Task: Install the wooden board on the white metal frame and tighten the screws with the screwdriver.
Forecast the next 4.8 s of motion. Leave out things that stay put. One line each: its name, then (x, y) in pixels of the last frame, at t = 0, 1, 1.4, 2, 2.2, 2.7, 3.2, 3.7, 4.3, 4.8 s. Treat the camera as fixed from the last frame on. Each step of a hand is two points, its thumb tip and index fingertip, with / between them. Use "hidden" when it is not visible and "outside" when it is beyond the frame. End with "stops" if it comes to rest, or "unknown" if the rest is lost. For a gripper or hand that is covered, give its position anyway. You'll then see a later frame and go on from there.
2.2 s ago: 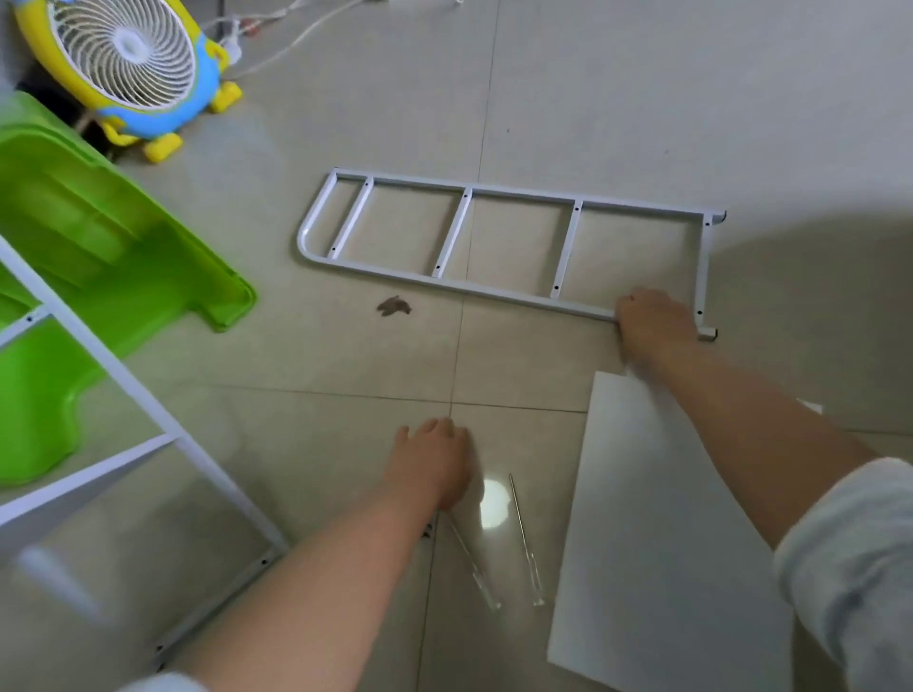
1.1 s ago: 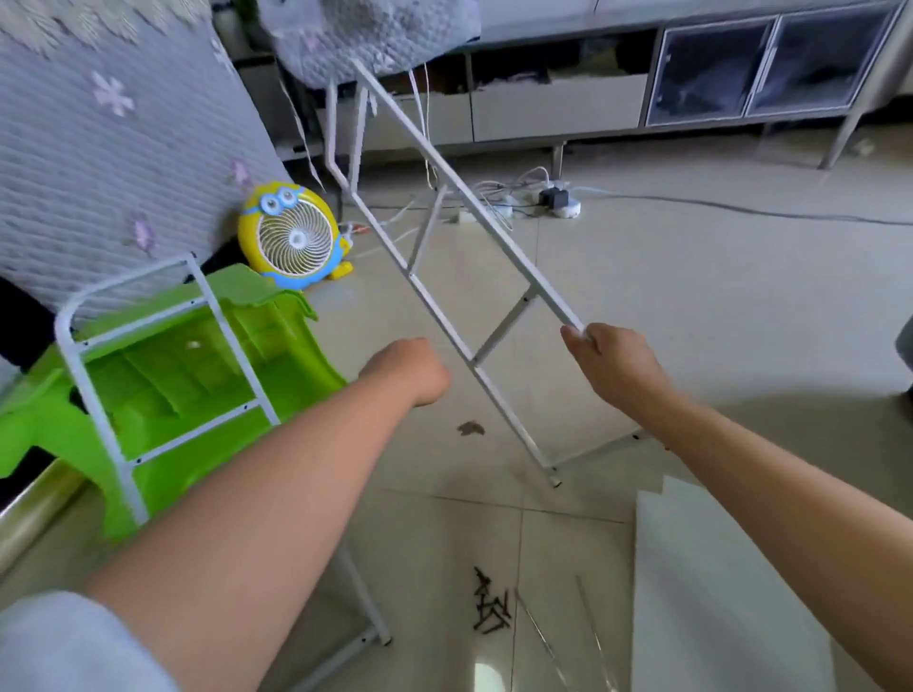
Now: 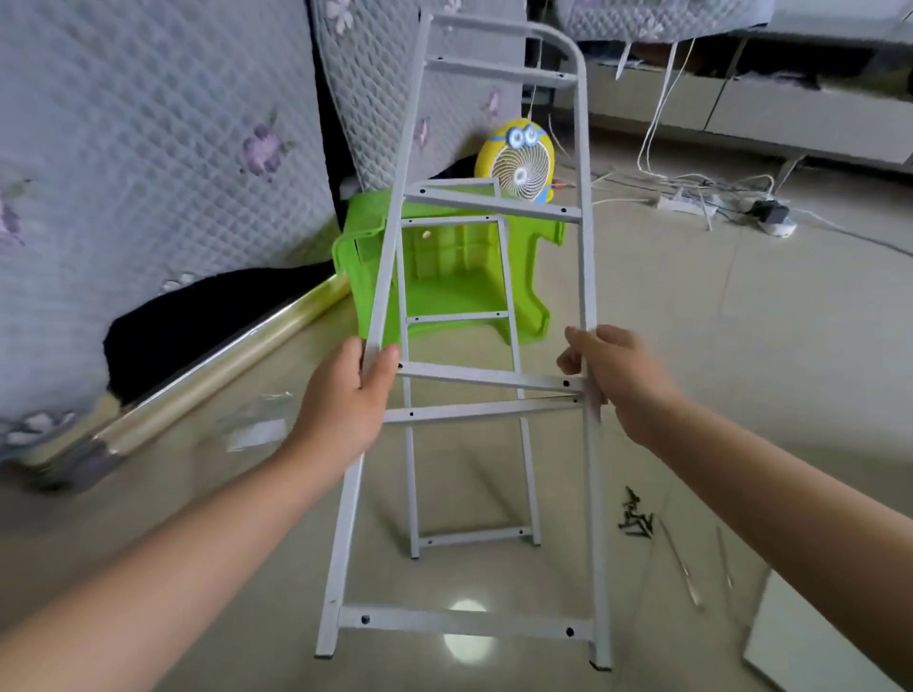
white metal ladder-shaped frame: (494, 204) (496, 141) (506, 151) (519, 70) (504, 91) (488, 187) (463, 220) (468, 231) (463, 265) (462, 266)
white metal frame with wooden board attached: (471, 411) (471, 411) (494, 345) (491, 392) (485, 423) (484, 417) (481, 398) stops
left hand: (388, 338)/(379, 372) (464, 291)/(429, 304) (485, 322)/(434, 313) (449, 304)/(406, 293) (440, 326)/(395, 309) (451, 345)/(412, 336) (440, 335)/(414, 346) (401, 319)/(401, 354) (413, 333)/(401, 365) (433, 349)/(400, 367)
right hand: (565, 328)/(568, 355) (573, 250)/(574, 277) (582, 265)/(586, 292) (626, 230)/(636, 270) (621, 247)/(637, 285) (575, 288)/(581, 317) (534, 287)/(542, 310) (553, 294)/(549, 325) (547, 314)/(550, 330) (551, 320)/(563, 321)

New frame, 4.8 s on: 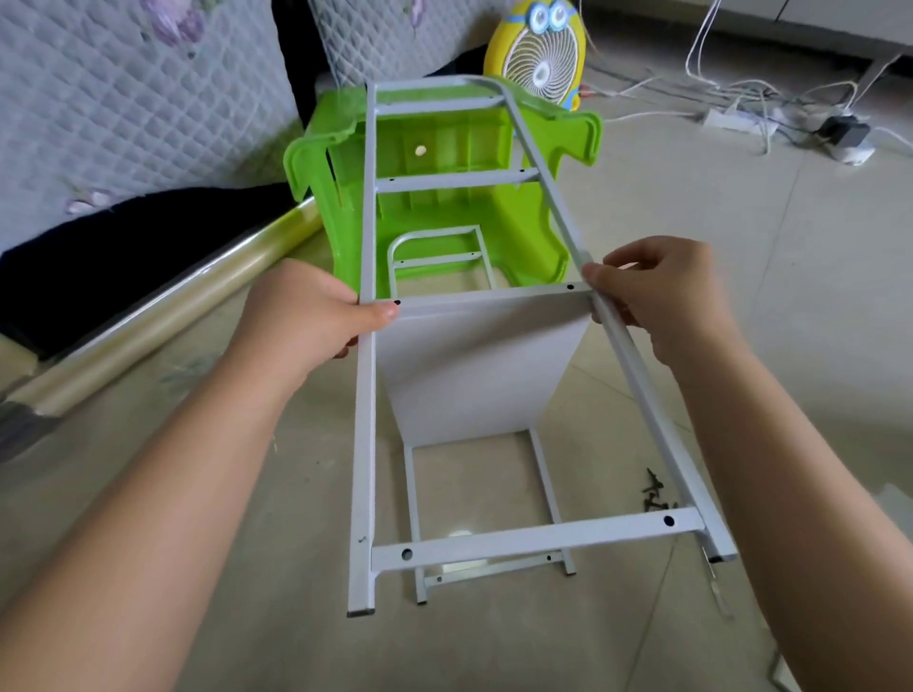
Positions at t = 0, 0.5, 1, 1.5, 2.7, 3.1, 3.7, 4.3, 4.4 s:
white metal ladder-shaped frame: (456, 180) (459, 176) (458, 175) (458, 177) (455, 176) (463, 169) (486, 182) stops
white metal frame with wooden board attached: (476, 371) (481, 368) (482, 369) (482, 371) (481, 373) (501, 376) (529, 384) stops
left hand: (411, 304)/(367, 327) (390, 301)/(351, 327) (373, 303)/(374, 313) (373, 304)/(375, 300) (362, 309)/(365, 319) (486, 285)/(466, 263) (545, 286)/(541, 291) (553, 290)/(541, 296) (553, 291)/(533, 294)
right hand: (583, 265)/(600, 267) (591, 277)/(605, 266) (590, 273)/(603, 266) (592, 278)/(606, 272) (585, 286)/(592, 272) (589, 285)/(590, 278) (671, 497)/(670, 494) (662, 496)/(659, 495) (661, 497)/(659, 497)

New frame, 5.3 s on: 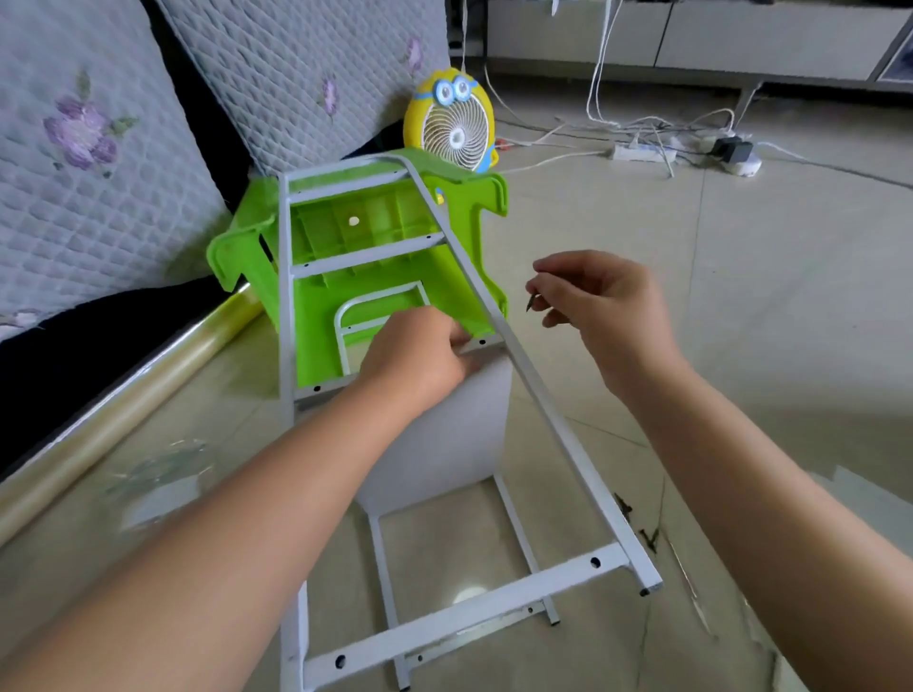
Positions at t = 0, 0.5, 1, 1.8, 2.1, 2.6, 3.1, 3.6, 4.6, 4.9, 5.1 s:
white metal ladder-shaped frame: (368, 254) (364, 250) (358, 250) (352, 256) (348, 257) (344, 261) (334, 265) (342, 261) (347, 260) (337, 264) (335, 265)
white metal frame with wooden board attached: (442, 442) (431, 431) (420, 432) (414, 435) (406, 436) (404, 443) (398, 445) (411, 436) (413, 435) (403, 436) (403, 436)
black screw: (532, 300) (509, 333) (512, 336) (499, 320) (483, 327) (488, 332) stops
left hand: (483, 350)/(472, 344) (446, 349)/(411, 361) (411, 359)/(380, 374) (388, 360)/(362, 374) (386, 362)/(366, 377) (384, 361)/(372, 375) (378, 354)/(371, 369) (384, 356)/(393, 356) (387, 356)/(389, 363) (383, 358)/(366, 369) (383, 357)/(365, 368)
right hand: (535, 281)/(533, 272) (513, 316)/(507, 309) (520, 314)/(508, 310) (505, 294)/(493, 296) (484, 304)/(472, 301) (489, 319)/(478, 317) (501, 321)/(500, 328) (488, 316)/(499, 326) (476, 333)/(505, 332) (498, 333)/(490, 338) (492, 324)/(499, 334)

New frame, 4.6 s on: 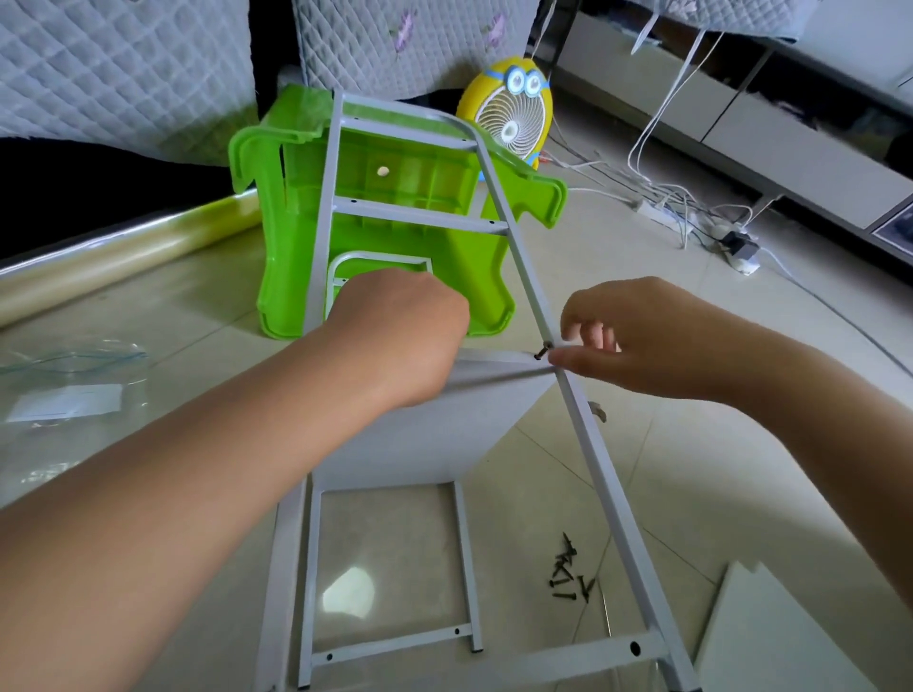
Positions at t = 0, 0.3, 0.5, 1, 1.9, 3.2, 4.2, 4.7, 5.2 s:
right hand: (536, 347)/(560, 355) (552, 354)/(538, 356) (548, 342)/(549, 354) (525, 343)/(536, 345) (519, 341)/(543, 351) (531, 345)/(511, 322) (510, 325)/(566, 358) (536, 340)/(553, 350) (515, 342)/(537, 350)

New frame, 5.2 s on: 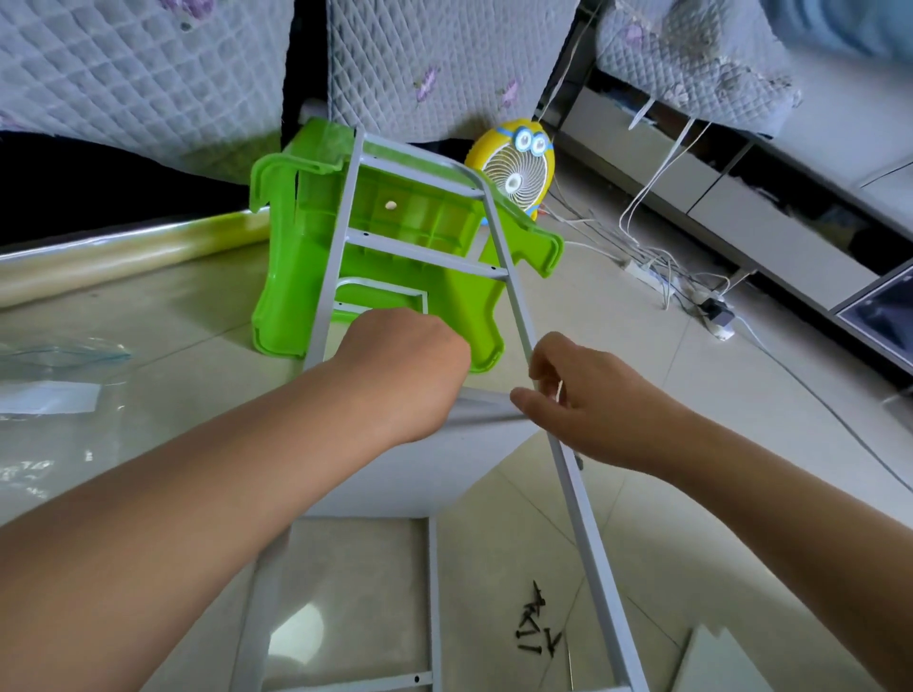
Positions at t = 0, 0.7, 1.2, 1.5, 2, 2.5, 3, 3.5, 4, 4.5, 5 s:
white metal ladder-shaped frame: (427, 255) (421, 255) (419, 253) (421, 255) (426, 255) (461, 264) (476, 273) (454, 253) (434, 252) stops
white metal frame with wooden board attached: (421, 471) (413, 470) (416, 465) (417, 466) (405, 465) (453, 483) (450, 477) (434, 465) (408, 465) (406, 471) (406, 472)
clear-handled screwdriver: (568, 663) (568, 663) (568, 663) (568, 663) (568, 663) (591, 652) (610, 642) (694, 415) (661, 361) (627, 365) (625, 349)
left hand: (416, 363)/(415, 380) (409, 365)/(422, 378) (407, 365)/(411, 375) (412, 361)/(425, 376) (420, 365)/(415, 366) (537, 382)/(513, 384) (539, 388)/(530, 386) (477, 385)/(481, 369) (438, 372)/(444, 365) stops
right hand: (507, 383)/(527, 392) (519, 397)/(526, 398) (526, 392)/(511, 397) (525, 383)/(547, 396) (538, 394)/(541, 415) (587, 634)/(592, 641) (602, 667)/(594, 674) (630, 417)/(650, 430) (646, 340)/(657, 316) (635, 327)/(640, 281) (619, 316)/(614, 288)

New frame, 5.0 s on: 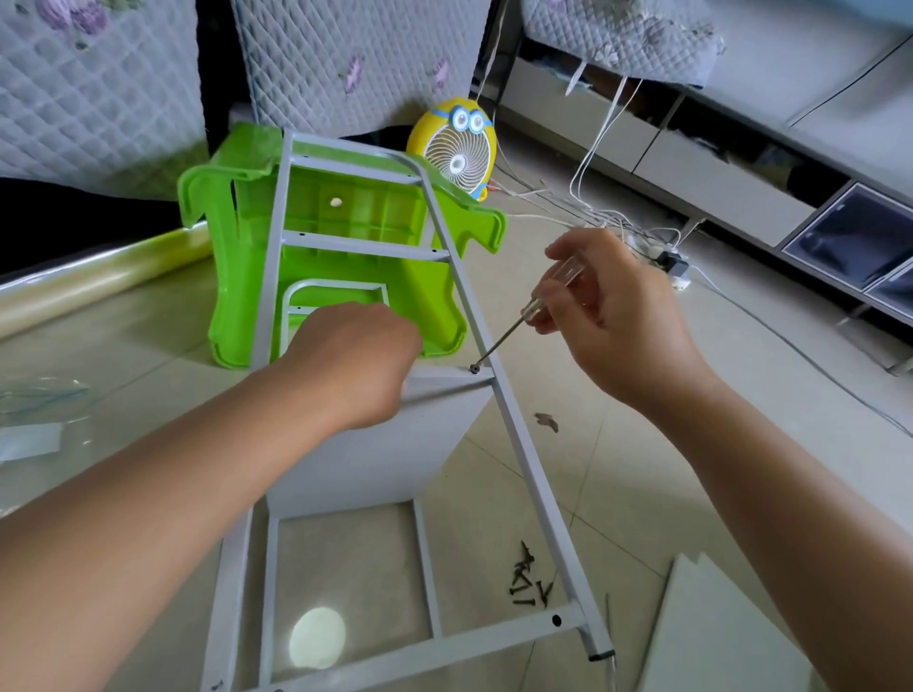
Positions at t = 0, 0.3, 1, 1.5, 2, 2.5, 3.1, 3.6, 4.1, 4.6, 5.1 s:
white metal ladder-shaped frame: (365, 247) (366, 247) (377, 236) (373, 240) (370, 234) (378, 234) (367, 232) (368, 232) (369, 232) (391, 236) (419, 254)
white metal frame with wooden board attached: (374, 457) (379, 452) (393, 446) (393, 454) (380, 449) (387, 451) (377, 452) (382, 452) (383, 457) (332, 419) (366, 418)
clear-handled screwdriver: (531, 310) (527, 307) (552, 277) (530, 294) (523, 313) (525, 315) (513, 321) (502, 339) (517, 336) (625, 493) (577, 619)
left hand: (390, 356)/(395, 353) (398, 354)/(395, 352) (390, 353)/(387, 363) (390, 360)/(386, 369) (386, 360)/(375, 371) (397, 357)/(398, 361) (386, 354)/(378, 353) (383, 360)/(377, 371) (383, 354)/(377, 349) (501, 360)/(491, 346) (535, 401)/(526, 400)
right hand: (544, 281)/(536, 256) (518, 277)/(518, 272) (537, 261)/(527, 266) (493, 262)/(509, 270) (520, 283)/(520, 289) (502, 285)/(533, 301) (527, 287)/(524, 303) (508, 294)/(508, 300) (509, 307)/(514, 300) (636, 510)/(624, 505) (579, 631)/(573, 634)

